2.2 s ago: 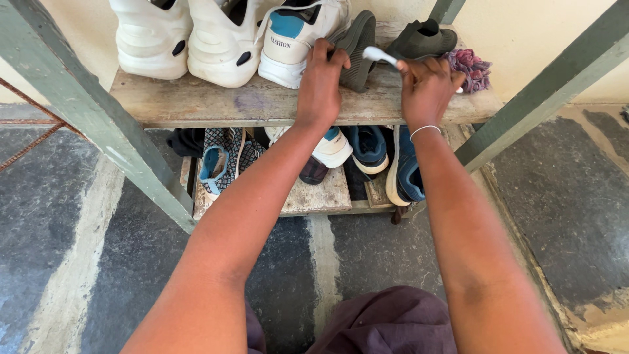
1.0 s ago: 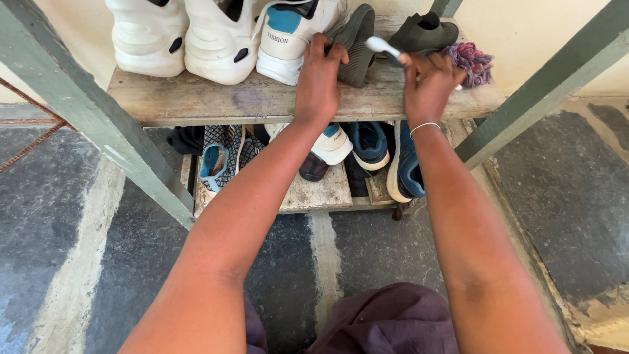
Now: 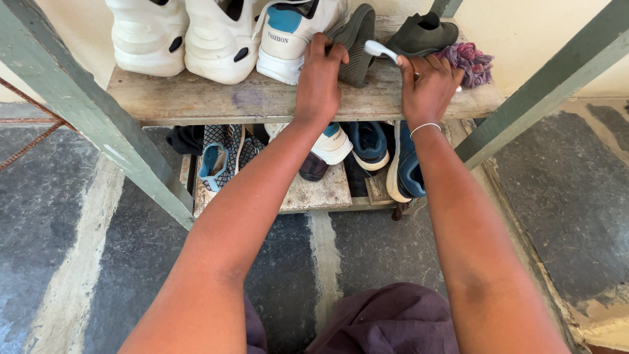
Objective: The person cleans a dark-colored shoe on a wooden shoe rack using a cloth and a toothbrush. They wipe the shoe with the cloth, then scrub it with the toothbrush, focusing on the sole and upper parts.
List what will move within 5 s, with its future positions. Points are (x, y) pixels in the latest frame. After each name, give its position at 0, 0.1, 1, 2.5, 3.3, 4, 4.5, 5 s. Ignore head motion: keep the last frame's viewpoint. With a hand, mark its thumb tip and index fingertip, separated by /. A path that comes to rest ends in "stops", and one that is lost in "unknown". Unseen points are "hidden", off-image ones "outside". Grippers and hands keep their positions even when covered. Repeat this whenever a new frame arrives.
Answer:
white and orange toothbrush: (399, 60) (392, 65) (406, 59) (392, 50) (399, 33) (394, 55) (405, 43) (393, 52)
left hand: (322, 81)/(341, 60) (324, 77)/(342, 59) (323, 80)/(342, 61) (338, 73)/(358, 47) (334, 79)/(361, 51) (317, 86)/(352, 64) stops
right hand: (397, 59)/(405, 64) (391, 62)/(400, 64) (404, 57)/(410, 60) (396, 51)/(396, 52) (397, 33)/(407, 43) (384, 52)/(396, 56) (395, 40)/(406, 48) (383, 50)/(394, 56)

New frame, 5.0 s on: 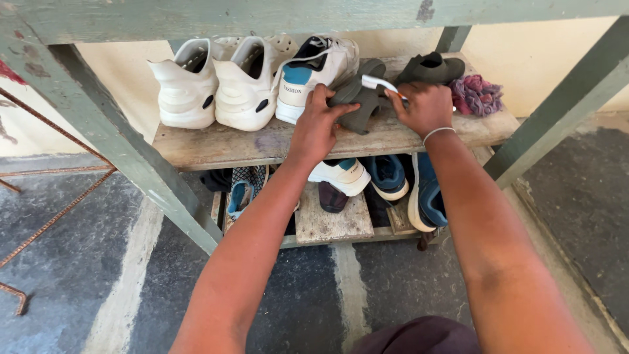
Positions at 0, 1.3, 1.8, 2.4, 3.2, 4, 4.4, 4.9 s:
left hand: (332, 129)/(358, 105) (330, 130)/(356, 108) (330, 130)/(356, 108) (333, 132)/(357, 109) (333, 131)/(356, 109) (333, 132)/(357, 109) (333, 131)/(356, 109) (339, 128)/(375, 112)

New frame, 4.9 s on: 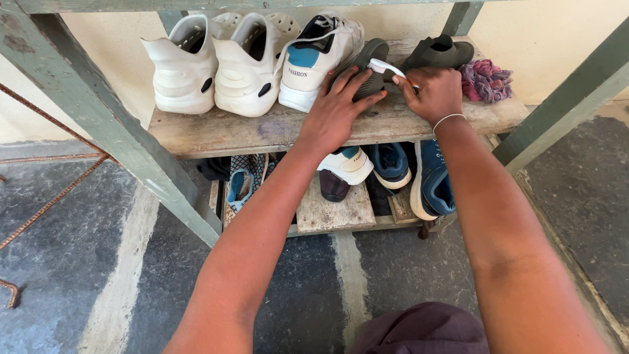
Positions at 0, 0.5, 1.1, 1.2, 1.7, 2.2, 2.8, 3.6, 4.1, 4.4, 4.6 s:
dark olive shoe: (366, 71) (378, 69) (372, 69) (371, 87) (369, 84) (365, 83) (365, 84) (371, 78) (374, 74) (386, 73) (370, 67)
white and orange toothbrush: (405, 78) (417, 60) (401, 74) (402, 72) (406, 70) (409, 80) (407, 82) (415, 68) (408, 71) (424, 57) (416, 60)
left hand: (345, 110)/(383, 92) (363, 99)/(361, 88) (363, 96)/(355, 84) (360, 96)/(345, 81) (375, 111)/(347, 78) (369, 106)/(346, 71) (370, 105)/(347, 74) (370, 107)/(349, 71) (370, 107)/(355, 90) (370, 114)/(361, 98) (350, 104)/(360, 94)
right hand: (394, 78)/(408, 82) (411, 62)/(414, 43) (401, 79)/(383, 55) (406, 78)/(386, 53) (407, 75)/(393, 48) (406, 76)/(390, 60) (401, 79)/(386, 64) (412, 68)/(400, 47) (408, 73)/(391, 50) (423, 59)/(414, 31) (417, 65)/(408, 36)

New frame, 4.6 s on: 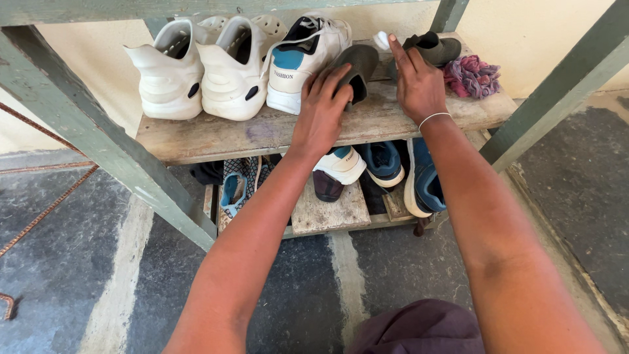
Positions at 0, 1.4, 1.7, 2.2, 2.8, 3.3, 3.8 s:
white and orange toothbrush: (400, 60) (399, 66) (398, 66) (400, 63) (403, 78) (404, 71) (403, 70)
right hand: (401, 66)/(391, 36) (397, 67)/(383, 47) (399, 69)/(384, 49) (400, 67)/(388, 43) (398, 72)/(388, 56) (401, 70)/(391, 53) (404, 68)/(394, 49)

